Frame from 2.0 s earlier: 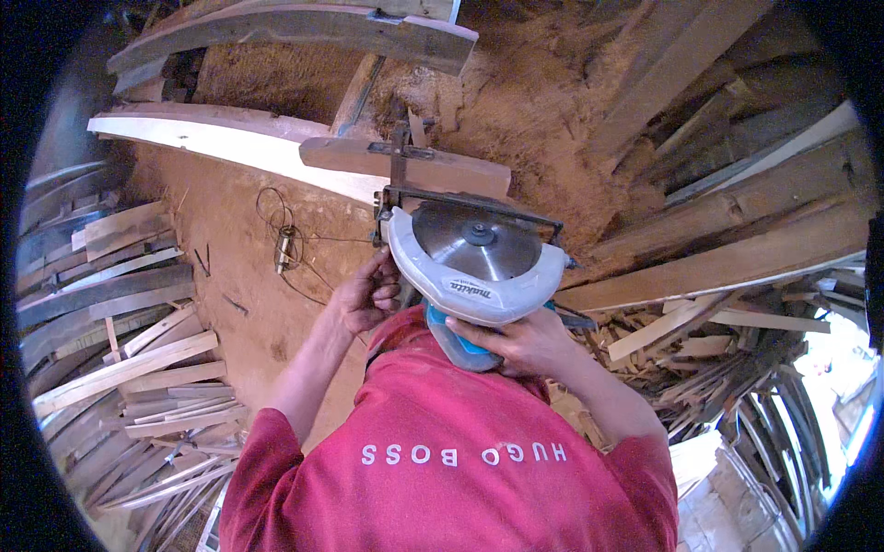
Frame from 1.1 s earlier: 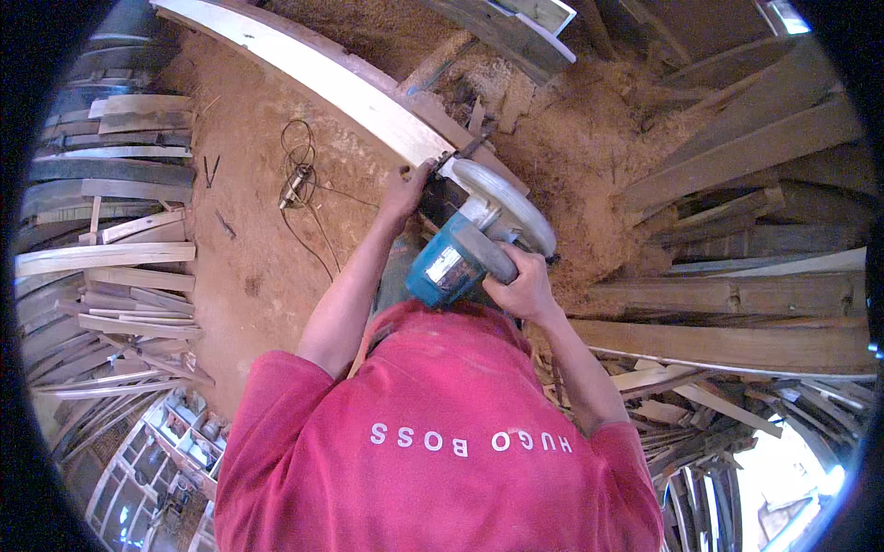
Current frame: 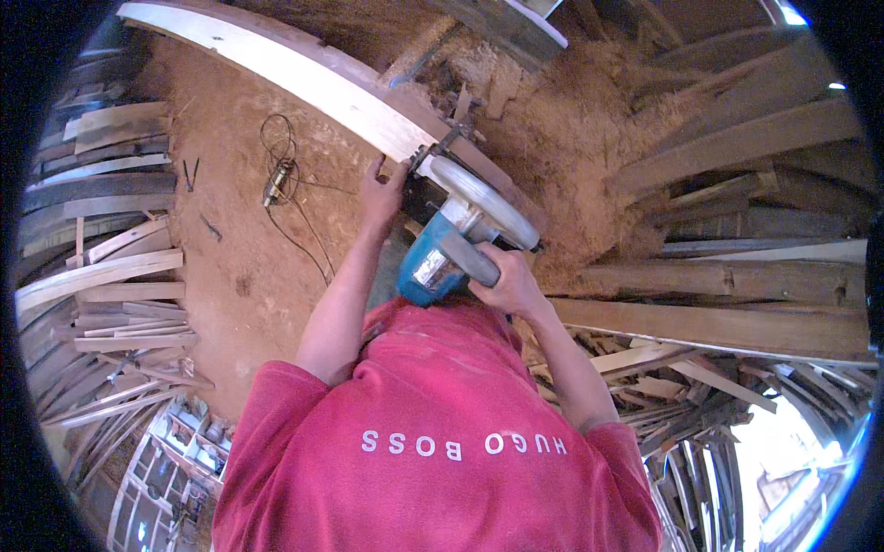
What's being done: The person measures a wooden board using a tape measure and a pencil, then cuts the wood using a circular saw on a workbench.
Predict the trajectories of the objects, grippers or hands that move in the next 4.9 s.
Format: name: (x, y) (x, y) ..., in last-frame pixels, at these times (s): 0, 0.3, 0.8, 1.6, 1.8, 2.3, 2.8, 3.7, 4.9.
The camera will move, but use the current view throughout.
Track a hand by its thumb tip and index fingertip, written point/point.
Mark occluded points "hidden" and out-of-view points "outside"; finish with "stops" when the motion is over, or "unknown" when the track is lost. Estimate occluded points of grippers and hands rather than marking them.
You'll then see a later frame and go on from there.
blue and silver circular saw: (460, 225) (459, 225) (456, 224) (455, 221) (488, 243) (506, 213) (397, 99) (297, 57) (300, 58)
left hand: (409, 164)/(385, 160) (406, 163)/(384, 160) (401, 161)/(383, 160) (404, 158)/(381, 161) (440, 183)/(396, 179) (353, 227)/(356, 225) (329, 311)/(340, 314) (301, 282)/(315, 282) (366, 208)/(378, 199)
right hand: (472, 283)/(473, 253) (471, 283)/(469, 252) (463, 282)/(465, 249) (463, 279)/(465, 243) (499, 305)/(501, 273) (505, 280)/(524, 245) (389, 124)/(396, 100) (272, 85)/(292, 50) (373, 334)/(373, 335)

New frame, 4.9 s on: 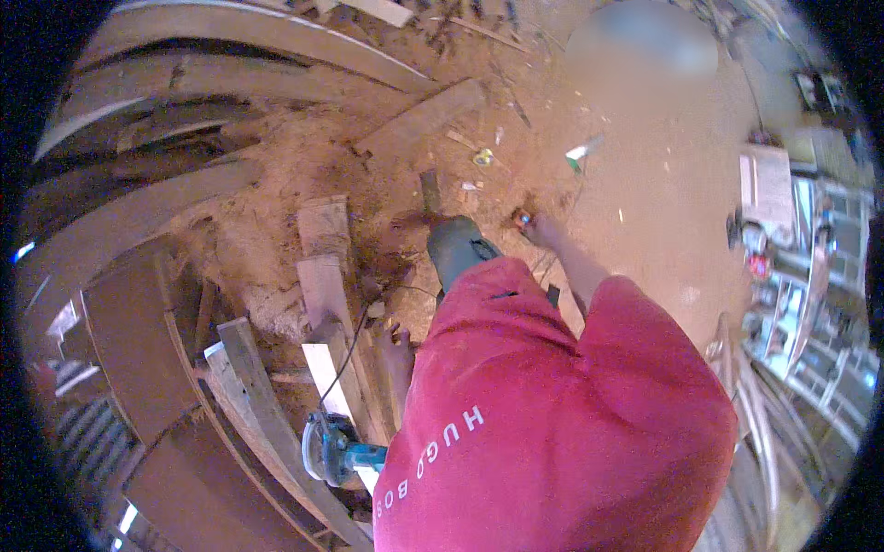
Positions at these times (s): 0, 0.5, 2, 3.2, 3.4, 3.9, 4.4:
black tape measure with yellow blade: hidden hidden hidden hidden outside (690, 52) (674, 72)
left hand: (403, 330)/(394, 323) (420, 334)/(414, 331) outside unknown
right hand: (533, 227)/(538, 224) (587, 253)/(586, 251) (689, 66)/(687, 71) (680, 20)/(680, 22) (664, 13)/(664, 15) (632, 2)/(629, 4) (661, 66)/(652, 74)

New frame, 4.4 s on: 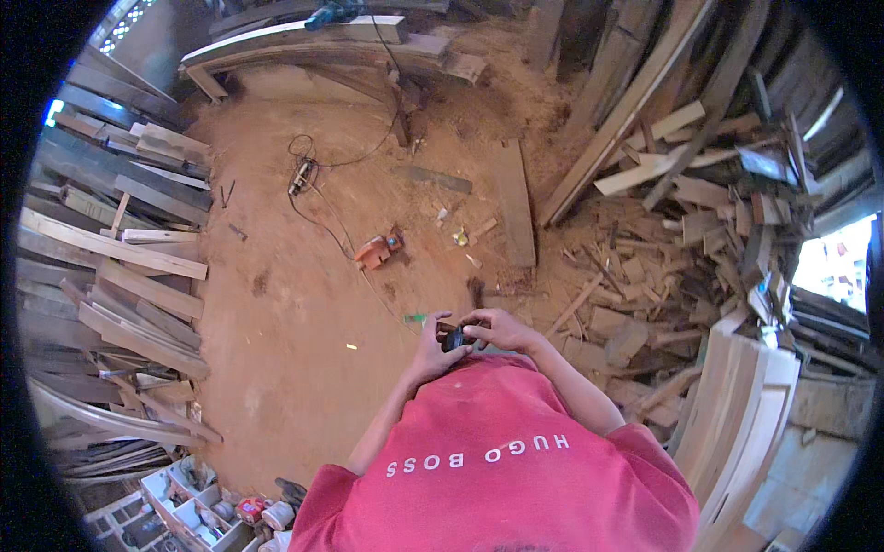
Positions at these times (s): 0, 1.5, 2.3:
black tape measure with yellow blade: (456, 337) (367, 61) (367, 60)
left hand: (470, 349)/(448, 313) (371, 66)/(369, 73) (369, 84)/(367, 92)
right hand: (467, 331)/(463, 325) (415, 25)/(413, 28) (408, 30)/(407, 34)

